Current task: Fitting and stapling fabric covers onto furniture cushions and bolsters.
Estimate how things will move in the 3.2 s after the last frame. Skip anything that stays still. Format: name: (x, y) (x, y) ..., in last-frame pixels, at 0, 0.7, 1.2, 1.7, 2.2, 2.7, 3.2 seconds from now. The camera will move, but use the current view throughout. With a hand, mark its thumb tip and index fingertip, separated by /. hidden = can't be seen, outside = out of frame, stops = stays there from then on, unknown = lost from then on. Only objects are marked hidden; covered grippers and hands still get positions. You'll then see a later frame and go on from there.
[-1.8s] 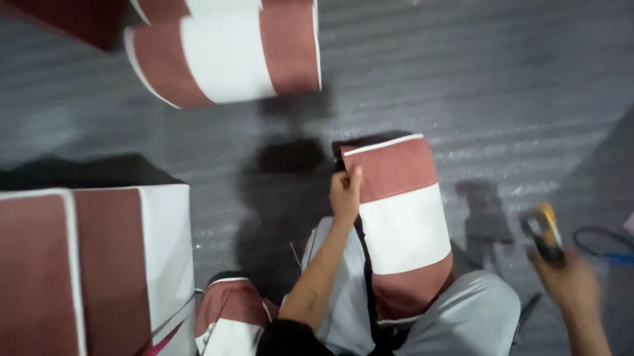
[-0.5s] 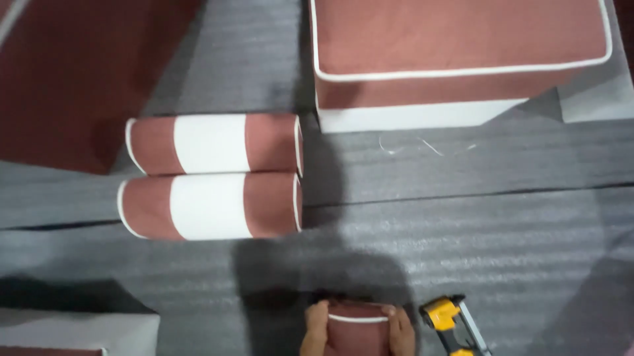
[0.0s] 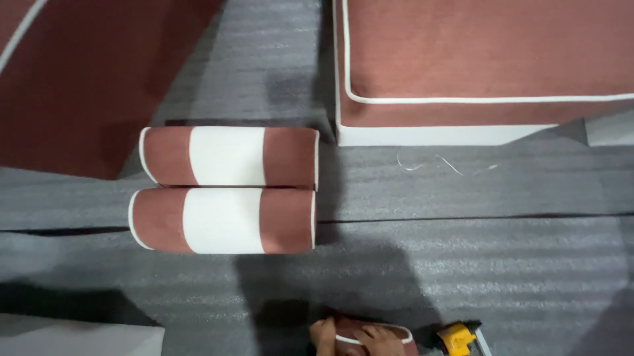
red and white striped bolster: (371, 341) outside outside outside outside outside outside
left hand: (332, 316)/(330, 325) (373, 349)/(371, 348) outside outside outside outside outside
right hand: (351, 349)/(356, 333) outside outside outside outside outside outside

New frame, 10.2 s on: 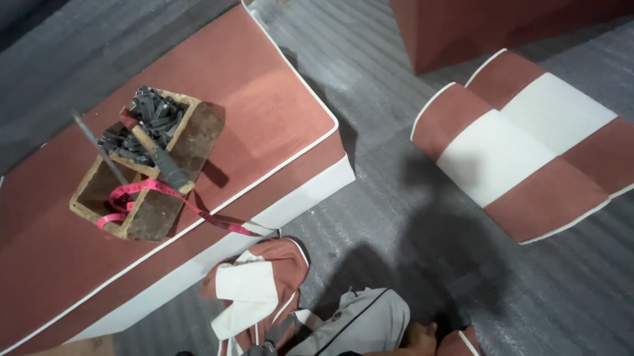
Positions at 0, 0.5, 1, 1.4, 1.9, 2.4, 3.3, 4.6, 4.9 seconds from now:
red and white striped bolster: (461, 345) outside outside outside outside outside outside outside outside
left hand: (434, 321)/(425, 329) (435, 313)/(426, 318) (427, 326)/(436, 314) outside (451, 338)/(445, 335) outside outside outside outside

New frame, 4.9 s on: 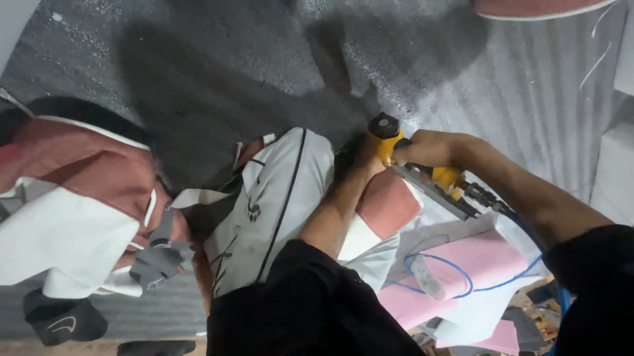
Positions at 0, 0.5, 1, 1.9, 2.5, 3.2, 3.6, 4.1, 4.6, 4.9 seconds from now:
red and white striped bolster: (378, 213) (369, 205) (373, 201) (391, 208) (385, 200) (397, 208) (398, 201) (398, 204) (404, 205) (400, 198)
yellow pneumatic staple gun: (416, 164) (449, 201) (448, 224) (448, 224) (458, 227) (434, 203) (446, 196) (481, 195) (452, 194) (454, 201)
left hand: (400, 148)/(396, 139) (400, 143)/(381, 151) (359, 154)/(343, 163) (370, 145)/(354, 156) (386, 149)/(371, 161) (399, 150)/(393, 154) (403, 152)/(397, 155) (407, 143)/(397, 148) (417, 149)/(410, 135) (418, 140)/(406, 139)
right hand: (397, 159)/(412, 171) (438, 207)/(439, 200) (425, 216)/(417, 200) (413, 210)/(444, 208) (449, 219)/(449, 220) (416, 198)/(414, 170) (431, 199)/(438, 180) (455, 184)/(459, 191) (428, 182)/(437, 164) (434, 199)/(442, 179)

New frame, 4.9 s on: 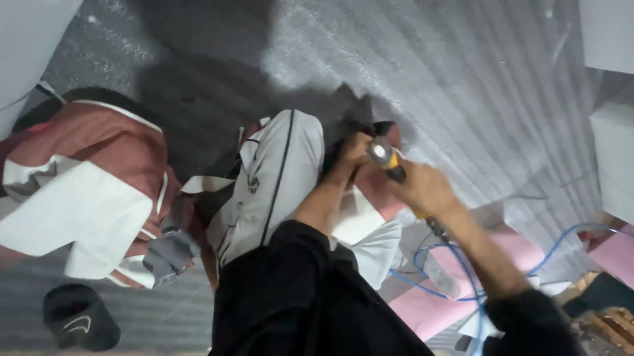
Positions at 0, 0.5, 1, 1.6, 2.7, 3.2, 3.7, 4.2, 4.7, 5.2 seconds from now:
red and white striped bolster: (369, 196) (417, 155) (406, 193) (426, 186) (380, 182) (353, 202) (358, 210) (354, 206) (353, 213) (349, 208)
yellow pneumatic staple gun: (398, 176) (439, 233) (465, 311) stops
left hand: (378, 134)/(368, 136) (408, 176)/(401, 129) (432, 210)/(421, 162) (453, 229)/(456, 205) (370, 196)/(358, 156) (397, 137)/(381, 130) (425, 163)/(414, 158) (442, 219)/(452, 204) (429, 207)/(420, 197) (427, 167)/(421, 150)
right hand: (389, 184)/(398, 165) (421, 212)/(426, 211) (421, 193)/(423, 192) (374, 225)/(357, 212) (430, 184)/(417, 182) (405, 190)/(390, 185) (397, 185)/(379, 189) (387, 185)/(371, 188) (391, 193)/(374, 195) (379, 187)/(371, 194)

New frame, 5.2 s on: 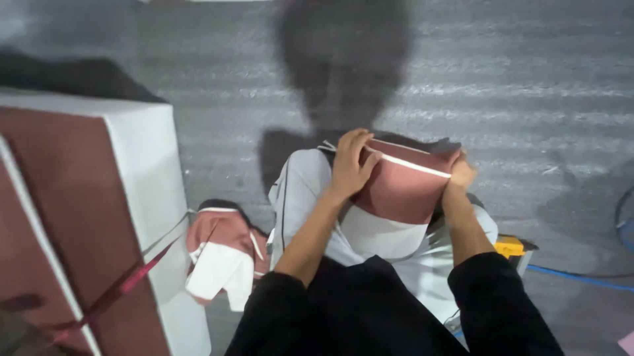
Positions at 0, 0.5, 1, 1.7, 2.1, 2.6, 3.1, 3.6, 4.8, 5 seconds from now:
red and white striped bolster: (396, 200) (382, 196) (375, 199) (382, 196) (373, 200) (377, 191) (379, 186) (375, 186) (396, 182) (394, 182)
yellow pneumatic staple gun: (513, 255) (513, 255) (513, 255) (513, 255) (513, 255) (513, 255) (513, 255) (513, 255) (480, 200) (470, 200)
left hand: (377, 152)/(367, 140) (381, 110)/(368, 134) (376, 101)/(364, 127) (405, 151)/(351, 130) (369, 141)/(344, 126) (439, 165)/(420, 139) (435, 159)/(420, 145) (431, 163)/(417, 136) (435, 161)/(423, 134) (430, 163)/(419, 136)
right hand: (456, 149)/(457, 159) (452, 140)/(442, 155) (439, 147)/(439, 150) (445, 143)/(436, 156) (439, 149)/(439, 151) (431, 141)/(425, 153) (440, 135)/(420, 146) (438, 143)/(419, 150) (466, 197)/(459, 202) (455, 195)/(444, 195)

